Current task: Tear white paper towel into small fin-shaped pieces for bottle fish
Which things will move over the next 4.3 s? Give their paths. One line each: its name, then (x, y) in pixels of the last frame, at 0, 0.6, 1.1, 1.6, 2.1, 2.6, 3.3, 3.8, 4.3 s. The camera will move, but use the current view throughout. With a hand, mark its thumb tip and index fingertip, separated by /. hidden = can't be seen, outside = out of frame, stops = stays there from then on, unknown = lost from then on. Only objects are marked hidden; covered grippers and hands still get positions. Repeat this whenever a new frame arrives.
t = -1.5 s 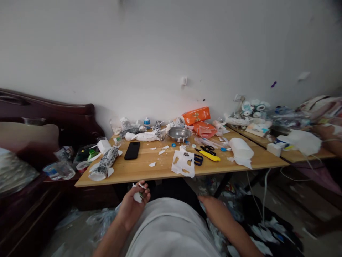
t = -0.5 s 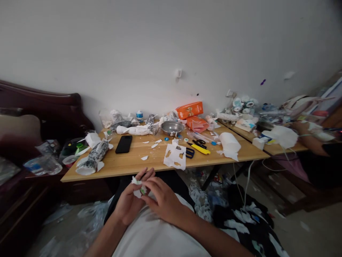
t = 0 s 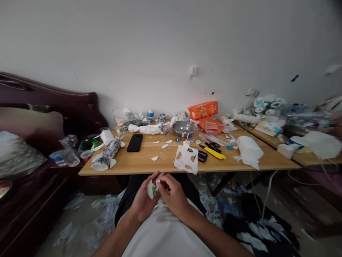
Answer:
white paper fin piece with green backing: (152, 190) (145, 188) (145, 190) (150, 181) (150, 180) (152, 183) (152, 175) (157, 177) (158, 176)
left hand: (153, 178)/(158, 172) (149, 176)/(153, 173) (148, 176)/(152, 172) (150, 173)/(155, 168) (153, 174)/(156, 169) (154, 173)/(156, 171) (158, 175)/(159, 173) (159, 176)/(161, 173) (154, 170)/(161, 170)
right hand: (157, 187)/(155, 186) (149, 198)/(147, 192) (148, 197)/(143, 196) (154, 186)/(150, 182) (156, 185)/(148, 180) (159, 185)/(151, 179) (162, 181)/(155, 177) (166, 181)/(160, 176) (165, 179)/(158, 175)

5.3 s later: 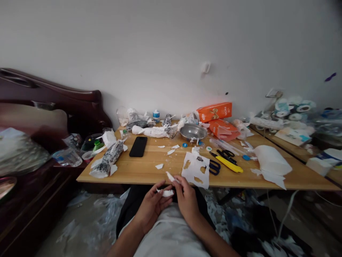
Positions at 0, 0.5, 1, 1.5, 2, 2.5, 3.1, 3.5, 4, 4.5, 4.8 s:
white paper fin piece with green backing: (167, 193) (166, 190) (163, 189) (164, 188) (164, 190) (147, 193) (150, 203) (149, 200) (148, 201) (149, 203) (147, 204)
small white paper fin piece: (170, 176) (162, 182) hidden hidden hidden hidden hidden hidden hidden (153, 198) (150, 197)
left hand: (165, 190)/(165, 182) (166, 189)/(167, 183) (166, 192)/(164, 182) (167, 191)/(165, 181) (165, 191)/(165, 185) (145, 190)/(146, 186) (148, 192)/(149, 193) (147, 190)/(152, 184) (142, 186)/(150, 180) (146, 189)/(153, 181) (142, 186)/(150, 181)
right hand: (176, 182)/(172, 178) (170, 182)/(168, 179) (168, 187)/(166, 186) (170, 186)/(166, 182) (170, 188)/(165, 185) (187, 194)/(183, 191) (180, 205)/(176, 204) (153, 206)/(154, 206) (156, 205)/(156, 204) (159, 203)/(157, 203) (157, 199)/(153, 199)

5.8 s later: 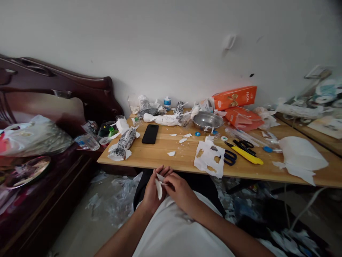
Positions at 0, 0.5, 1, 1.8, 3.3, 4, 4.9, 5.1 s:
white paper fin piece with green backing: (159, 189) (165, 175) (167, 180) (169, 175) (165, 173) (165, 171) (167, 170) (169, 170)
small white paper fin piece: (161, 178) (164, 175) (168, 173) hidden (164, 165) hidden hidden hidden
left hand: (157, 169)/(162, 168) (158, 167)/(166, 167) (161, 168)/(166, 164) (162, 168)/(165, 162) (157, 163)/(161, 157) (157, 162)/(160, 164) (159, 160)/(169, 156) (164, 159)/(171, 156)
right hand: (168, 184)/(166, 185) (169, 180)/(163, 175) (170, 184)/(165, 179) (172, 181)/(170, 186) (172, 180)/(170, 181) (173, 175)/(169, 173) (169, 176)/(166, 173) (173, 173)/(168, 171)

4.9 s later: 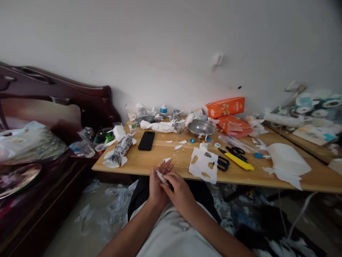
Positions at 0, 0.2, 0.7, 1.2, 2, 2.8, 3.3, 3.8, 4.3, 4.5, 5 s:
white paper fin piece with green backing: (162, 178) (164, 178) (167, 200) (164, 203) (158, 210) (160, 207) (161, 206) (163, 202) (167, 174) (168, 165) (171, 148)
left hand: (155, 168)/(165, 164) (159, 167)/(166, 163) (172, 179)/(176, 183) (167, 181)/(169, 181) (159, 188)/(159, 196) (161, 182)/(162, 194) (158, 181)/(163, 199) (162, 182)/(167, 199) (164, 159)/(168, 168) (167, 155)/(170, 160) (168, 144)/(168, 147)
right hand: (164, 185)/(161, 181) (168, 181)/(163, 179) (168, 196)/(164, 195) (168, 200)/(160, 195) (159, 209)/(155, 207) (159, 219)/(154, 191) (161, 221)/(158, 190) (164, 209)/(156, 197) (168, 186)/(164, 182) (168, 172)/(162, 166) (172, 151)/(168, 146)

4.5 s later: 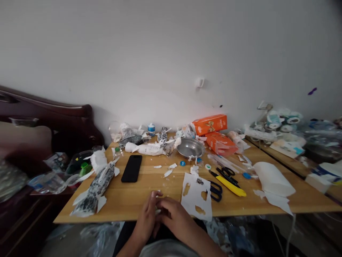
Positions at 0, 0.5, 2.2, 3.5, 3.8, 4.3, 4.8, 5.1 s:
white paper fin piece with green backing: (158, 204) (161, 178) (156, 171) hidden (154, 170) (152, 174) stops
left hand: (156, 193)/(160, 197) (157, 175)/(158, 176) (147, 179)/(154, 172) (151, 176)/(151, 168) (150, 174)/(151, 167) (150, 178)/(152, 172) (148, 178)/(151, 173) (149, 175)/(151, 171)
right hand: (158, 218)/(151, 210) (162, 181)/(157, 175) unknown

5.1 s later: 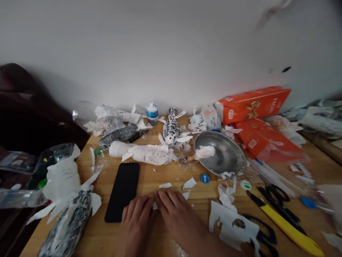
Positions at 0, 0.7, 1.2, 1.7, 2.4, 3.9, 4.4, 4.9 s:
white paper fin piece with green backing: (155, 205) (156, 210) (157, 214) (166, 215) (156, 215) (151, 220) (158, 231) (161, 231)
small white paper fin piece: hidden hidden hidden (185, 212) hidden (172, 203) (164, 219) hidden
left hand: (151, 208)/(154, 198) (150, 207)/(156, 200) (154, 212)/(157, 202) (164, 218)/(167, 209) (153, 224)/(153, 207) (158, 229)/(154, 218) (160, 236)/(157, 225) (163, 242)/(162, 221)
right hand: (162, 209)/(155, 192) (157, 212)/(154, 194) (157, 222)/(153, 203) (191, 209)/(180, 205) (166, 222)/(161, 222) (172, 206)/(171, 199) (166, 222)/(165, 214) (161, 248)/(160, 227)

